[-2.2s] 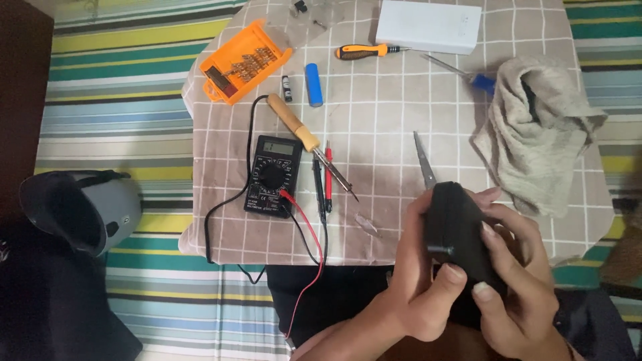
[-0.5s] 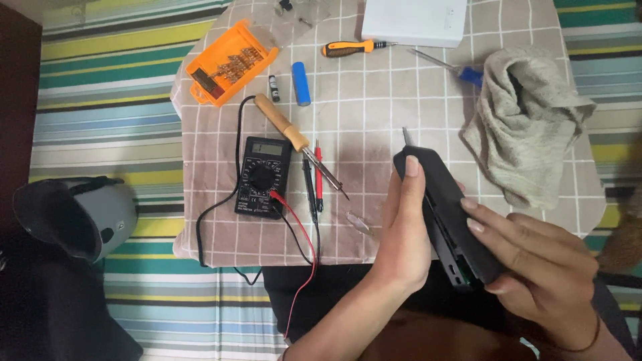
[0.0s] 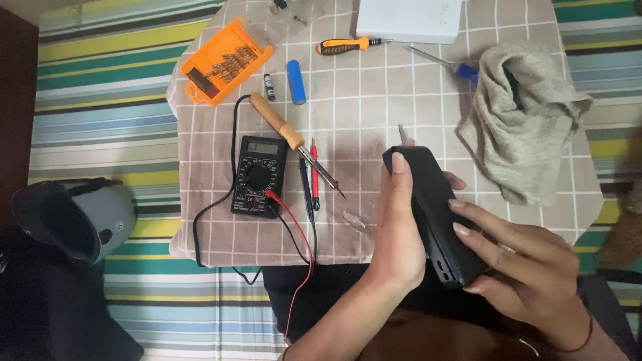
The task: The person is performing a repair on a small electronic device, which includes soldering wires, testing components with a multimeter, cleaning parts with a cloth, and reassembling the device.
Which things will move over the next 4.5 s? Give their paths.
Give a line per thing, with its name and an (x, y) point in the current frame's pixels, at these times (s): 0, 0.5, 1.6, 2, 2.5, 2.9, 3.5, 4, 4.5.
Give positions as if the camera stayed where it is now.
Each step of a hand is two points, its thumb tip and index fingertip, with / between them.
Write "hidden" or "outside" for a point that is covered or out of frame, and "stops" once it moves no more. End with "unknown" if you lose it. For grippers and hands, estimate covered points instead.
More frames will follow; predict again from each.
black power bank with built-in cables: (434, 217) (429, 220) (419, 240) (416, 220) (401, 209) (406, 212) (383, 202) (430, 192) (431, 198)
left hand: (392, 161)/(424, 153) (385, 166)/(415, 152) (382, 192)/(415, 168) (393, 193)/(396, 141) (338, 145)/(410, 195) (366, 162)/(414, 196) (265, 185)/(360, 184) (420, 207)/(410, 162) (417, 203)/(425, 174)
right hand: (470, 287)/(456, 228) (475, 286)/(450, 234) (452, 288)/(434, 228) (424, 275)/(432, 210) (401, 238)/(421, 183) (407, 231)/(403, 182) (405, 217)/(400, 181) (431, 214)/(449, 176) (440, 221)/(453, 182)

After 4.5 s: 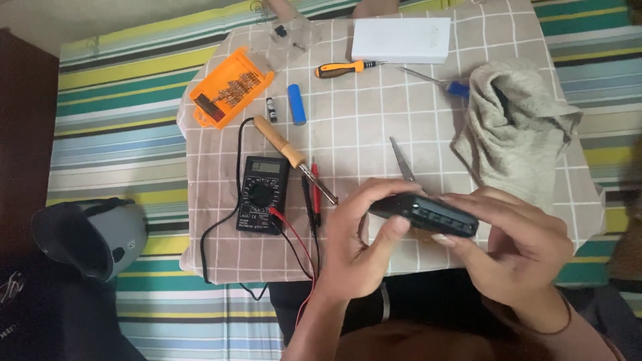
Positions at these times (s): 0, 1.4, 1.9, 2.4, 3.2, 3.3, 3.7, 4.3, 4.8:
black power bank with built-in cables: (423, 214) (399, 223) (401, 206) (379, 216) (376, 202) (386, 202) (410, 174) outside outside
beige cleaning cloth: (516, 132) (516, 132) (508, 116) (414, 194) (426, 197) (432, 194) (465, 141) outside outside
left hand: (406, 220)/(416, 192) (418, 226)/(413, 211) (416, 222)/(396, 190) (410, 215)/(393, 176) (380, 198)/(383, 168) (379, 193)/(384, 175) (405, 158)/(395, 132) outside outside
right hand: (434, 236)/(445, 197) (394, 227)/(391, 195) (504, 154)/(523, 123) (443, 234)/(458, 181) (420, 218)/(441, 211) (431, 210)/(453, 220) (444, 165)/(458, 150) outside outside

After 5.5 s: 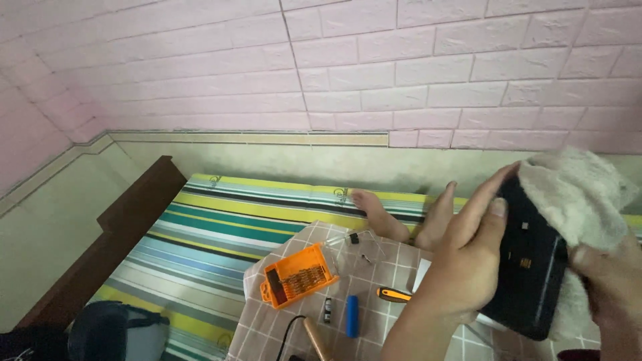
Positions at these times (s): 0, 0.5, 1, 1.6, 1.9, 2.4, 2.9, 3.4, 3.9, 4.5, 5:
black power bank with built-in cables: (527, 256) (528, 259) (477, 231) (482, 241) (485, 241) (480, 234) (494, 237) (501, 238) (501, 237) (494, 237) (484, 235)
beige cleaning cloth: (579, 206) (601, 220) (561, 210) (544, 240) (548, 269) (550, 244) (563, 242) (567, 241) (564, 236) (553, 227) (532, 221)
left hand: (497, 203)/(513, 168) (531, 213)/(565, 184) (486, 190)/(492, 167) (470, 193)/(473, 161) (468, 195)/(459, 156) (471, 228)/(455, 144) (505, 230)/(474, 147) (500, 243)/(478, 155) (500, 235)/(469, 154) (495, 231)/(464, 155) (482, 227)/(454, 156)
right hand: (566, 246)/(567, 190) (558, 244)/(546, 194) (568, 195)/(561, 181) (519, 226)/(509, 216) (510, 263)/(499, 258) (528, 242)/(526, 196) (517, 244)/(522, 217) (521, 242)/(531, 226) (508, 230)/(519, 215) (503, 229)/(546, 205) (495, 221)/(531, 227)

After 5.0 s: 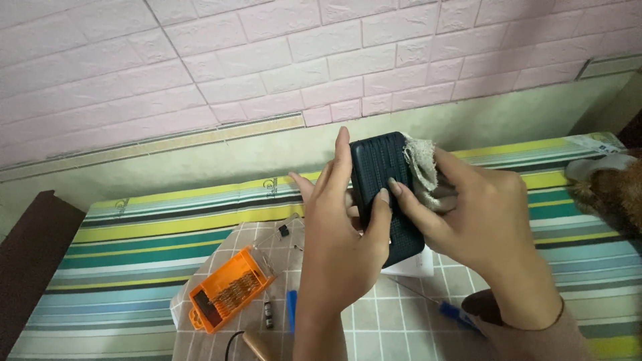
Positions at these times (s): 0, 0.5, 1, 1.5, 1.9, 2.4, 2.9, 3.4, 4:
beige cleaning cloth: (426, 174) (434, 181) (426, 172) (440, 172) (438, 198) (427, 209) (426, 213) (438, 226) (450, 254)
left hand: (381, 194)/(341, 126) (381, 197)/(345, 127) (378, 195)/(343, 124) (382, 189)/(352, 130) (372, 187)/(346, 129) (364, 187)/(332, 136) (358, 184)/(321, 138) (353, 181)/(351, 139) (372, 197)/(376, 139)
right hand: (396, 183)/(427, 180) (397, 188)/(449, 199) (399, 172)/(433, 194) (412, 174)/(444, 196) (395, 245)/(409, 192) (394, 246)/(402, 156) (390, 239)/(398, 164) (396, 248)/(410, 172) (405, 199)/(415, 174)

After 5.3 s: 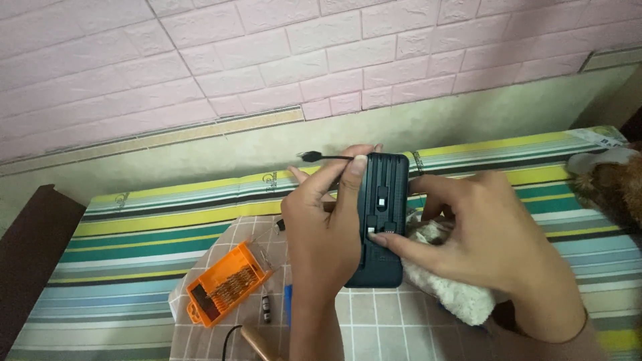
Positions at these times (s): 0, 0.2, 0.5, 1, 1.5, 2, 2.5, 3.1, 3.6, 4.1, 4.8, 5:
black power bank with built-in cables: (377, 220) (374, 221) (370, 222) (372, 224) (372, 222) (370, 221) (366, 215) (358, 216) (366, 219) (374, 222) (363, 222) (362, 222)
beige cleaning cloth: (449, 281) (442, 281) (433, 283) (433, 281) (432, 285) (434, 282) (428, 286) (417, 285) (435, 277) (434, 281) (445, 287) (441, 288)
left hand: (358, 163)/(376, 162) (361, 166)/(377, 159) (354, 166)/(367, 191) (358, 168)/(370, 154) (363, 176)/(369, 153) (356, 169)/(361, 150) (348, 165)/(355, 147) (340, 165)/(345, 144) (360, 179)/(354, 143) (379, 177)/(384, 155) (361, 179)/(355, 150) (362, 178)/(357, 150)
right hand: (383, 240)/(405, 209) (378, 238)/(412, 220) (374, 234)/(414, 232) (375, 238)/(403, 227) (379, 237)/(402, 232) (377, 232)/(410, 234) (373, 228)/(391, 216) (379, 216)/(403, 224) (385, 212)/(396, 203) (389, 212)/(422, 223) (382, 238)/(411, 226) (380, 240)/(408, 226)

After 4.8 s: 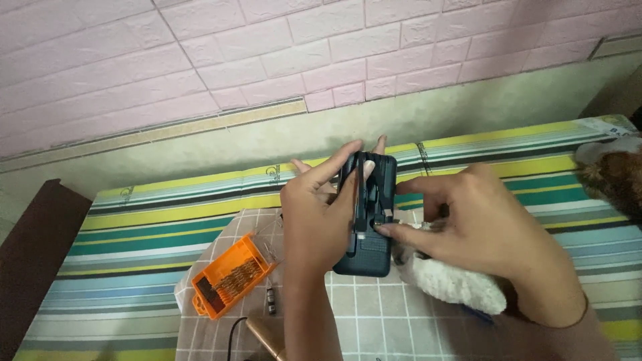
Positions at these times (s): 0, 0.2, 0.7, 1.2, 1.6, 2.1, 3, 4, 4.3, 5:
black power bank with built-in cables: (366, 214) (365, 214) (367, 211) (375, 209) (365, 212) (361, 216) (373, 203) (370, 201) (368, 197) (366, 190)
beige cleaning cloth: (449, 279) (445, 279) (442, 285) (429, 283) (448, 281) (439, 271) (440, 284) (452, 287) (442, 287) (444, 275)
left hand: (364, 170)/(358, 140) (365, 169)/(360, 140) (359, 169)/(362, 142) (369, 169)/(371, 145) (357, 169)/(356, 141) (352, 169)/(351, 148) (361, 166)/(370, 138) (352, 162)/(352, 131) (351, 161)/(354, 132) (348, 171)/(341, 125)
right hand: (385, 230)/(415, 218) (383, 231)/(413, 218) (385, 227)/(394, 204) (403, 216)/(398, 196) (385, 232)/(389, 190) (384, 226)/(386, 182) (392, 224)/(391, 214) (394, 234)/(383, 177) (378, 240)/(378, 195) (385, 216)/(401, 237)

